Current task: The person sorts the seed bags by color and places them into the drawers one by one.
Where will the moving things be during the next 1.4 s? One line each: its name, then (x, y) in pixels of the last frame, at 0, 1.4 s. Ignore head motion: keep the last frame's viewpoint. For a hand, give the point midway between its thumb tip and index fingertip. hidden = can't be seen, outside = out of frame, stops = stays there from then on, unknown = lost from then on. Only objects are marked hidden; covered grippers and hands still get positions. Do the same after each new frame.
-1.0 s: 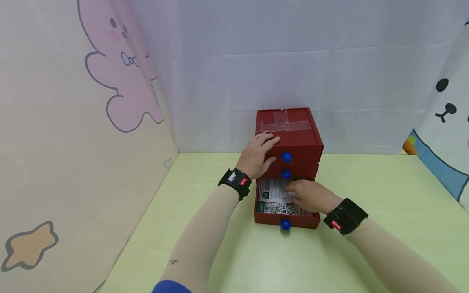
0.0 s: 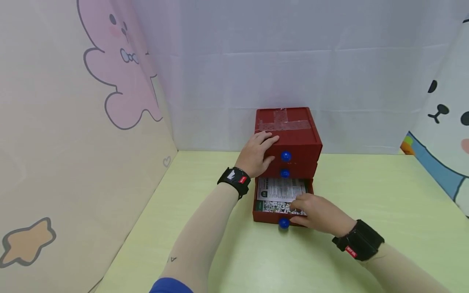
red bottom drawer with blue knob: (283, 214) (284, 204)
right hand: (290, 218) (298, 207)

